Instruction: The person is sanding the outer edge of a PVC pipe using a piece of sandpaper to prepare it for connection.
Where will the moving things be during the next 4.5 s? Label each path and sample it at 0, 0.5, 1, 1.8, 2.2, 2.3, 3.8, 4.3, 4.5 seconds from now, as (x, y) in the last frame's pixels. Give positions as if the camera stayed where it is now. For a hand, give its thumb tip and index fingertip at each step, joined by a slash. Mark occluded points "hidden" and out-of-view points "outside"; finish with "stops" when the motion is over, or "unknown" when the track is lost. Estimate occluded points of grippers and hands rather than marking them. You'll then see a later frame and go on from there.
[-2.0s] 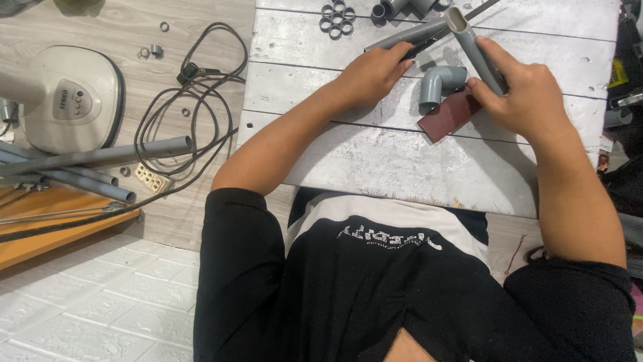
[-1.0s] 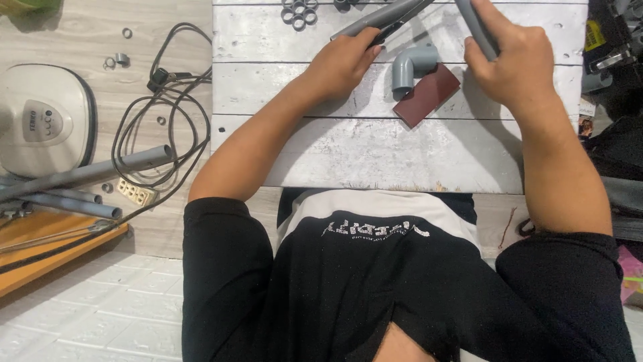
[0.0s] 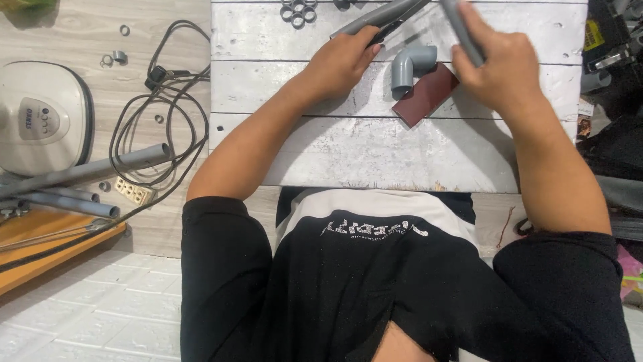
short gray PVC pipe: (461, 28) (445, 36) (446, 34) (469, 27) (451, 32) stops
right hand: (461, 47)/(465, 2) (448, 57)/(447, 12) (449, 56)/(450, 12) (467, 44)/outside (454, 53)/(452, 11) stops

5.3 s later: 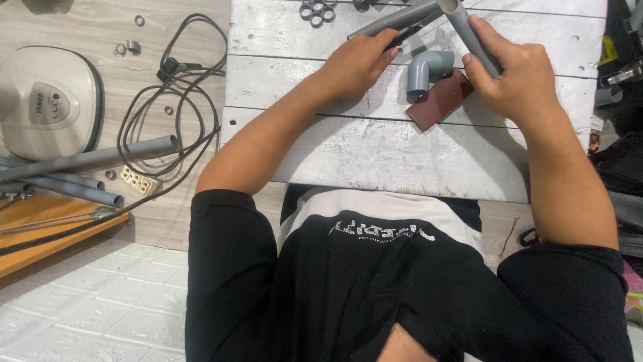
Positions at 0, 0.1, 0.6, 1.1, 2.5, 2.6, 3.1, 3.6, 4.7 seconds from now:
short gray PVC pipe: (469, 37) (469, 38) (493, 31) (484, 34) (479, 35) (461, 38) (458, 40) (455, 41) (464, 39)
right hand: (471, 58)/(475, 17) (472, 57)/(475, 17) (490, 42)/(497, 4) (481, 49)/(488, 8) (478, 51)/(485, 8) (463, 62)/(466, 21) (462, 61)/(466, 21) (460, 65)/(462, 24) (469, 63)/(471, 23)

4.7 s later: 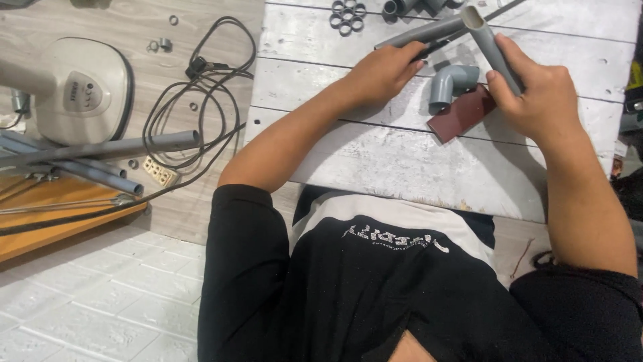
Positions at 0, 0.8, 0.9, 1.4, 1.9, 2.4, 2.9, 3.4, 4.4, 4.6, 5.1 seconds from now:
short gray PVC pipe: (493, 52) (493, 52) (493, 52) (493, 51) (492, 53) (509, 43) (487, 51) (521, 41) (472, 56) (506, 46) (493, 50)
right hand: (496, 76)/(501, 36) (498, 74)/(502, 36) (498, 75)/(502, 36) (497, 70)/(502, 34) (498, 73)/(502, 36) (512, 64)/(520, 22) (495, 70)/(498, 34) (519, 57)/(531, 15) (478, 82)/(483, 43) (507, 64)/(515, 25) (495, 74)/(501, 33)

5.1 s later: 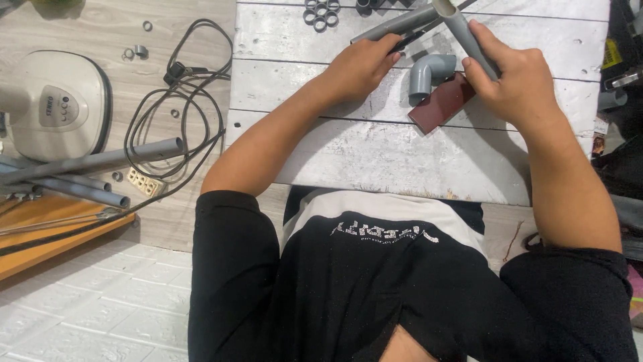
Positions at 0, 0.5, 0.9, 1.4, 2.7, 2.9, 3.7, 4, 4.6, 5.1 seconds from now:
short gray PVC pipe: (467, 40) (466, 39) (465, 39) (467, 40) (494, 38) (472, 46) (485, 40) (505, 35) (481, 43) (464, 47)
right hand: (471, 63)/(473, 22) (471, 64)/(473, 23) (470, 64)/(473, 24) (471, 64)/(473, 23) (491, 48)/(498, 6) (472, 62)/(479, 23) (484, 56)/(489, 18) (498, 44)/(504, 11) (480, 58)/(486, 18) (466, 66)/(472, 28)

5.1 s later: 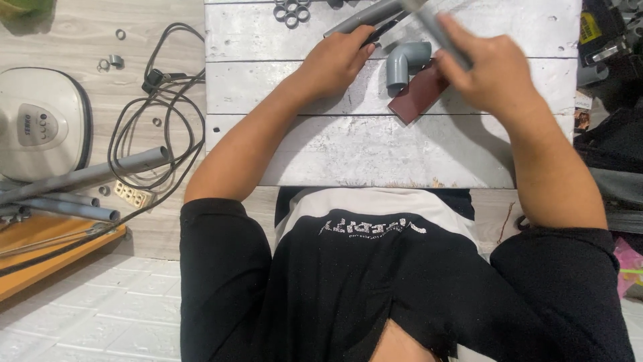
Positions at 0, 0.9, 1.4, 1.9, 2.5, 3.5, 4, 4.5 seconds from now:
short gray PVC pipe: (439, 32) (417, 37) (441, 28) (464, 15) (429, 31) (476, 17) (464, 22) (455, 22)
right hand: (442, 52)/(445, 12) (429, 62)/(424, 24) (442, 46)/(442, 9) (465, 27)/outside (439, 53)/(434, 14) (475, 26)/outside (466, 35)/outside (466, 30)/(460, 3)

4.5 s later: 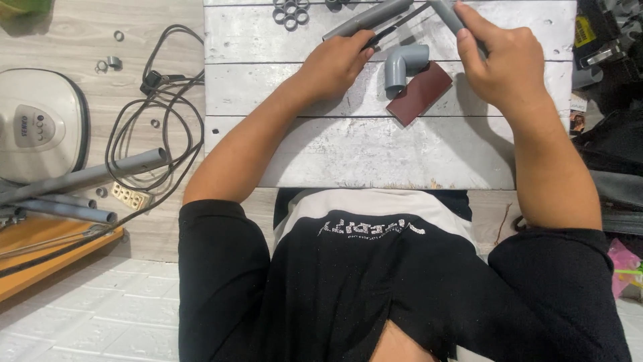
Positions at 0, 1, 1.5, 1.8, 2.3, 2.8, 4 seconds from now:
short gray PVC pipe: (455, 24) (455, 27) (455, 27) (454, 27) (454, 29) (484, 18) (432, 33)
right hand: (466, 33)/(461, 6) (460, 36)/(462, 2) (451, 42)/(461, 4) (453, 43)/(461, 5) (453, 44)/(457, 6) (481, 25)/outside (443, 54)/(443, 20)

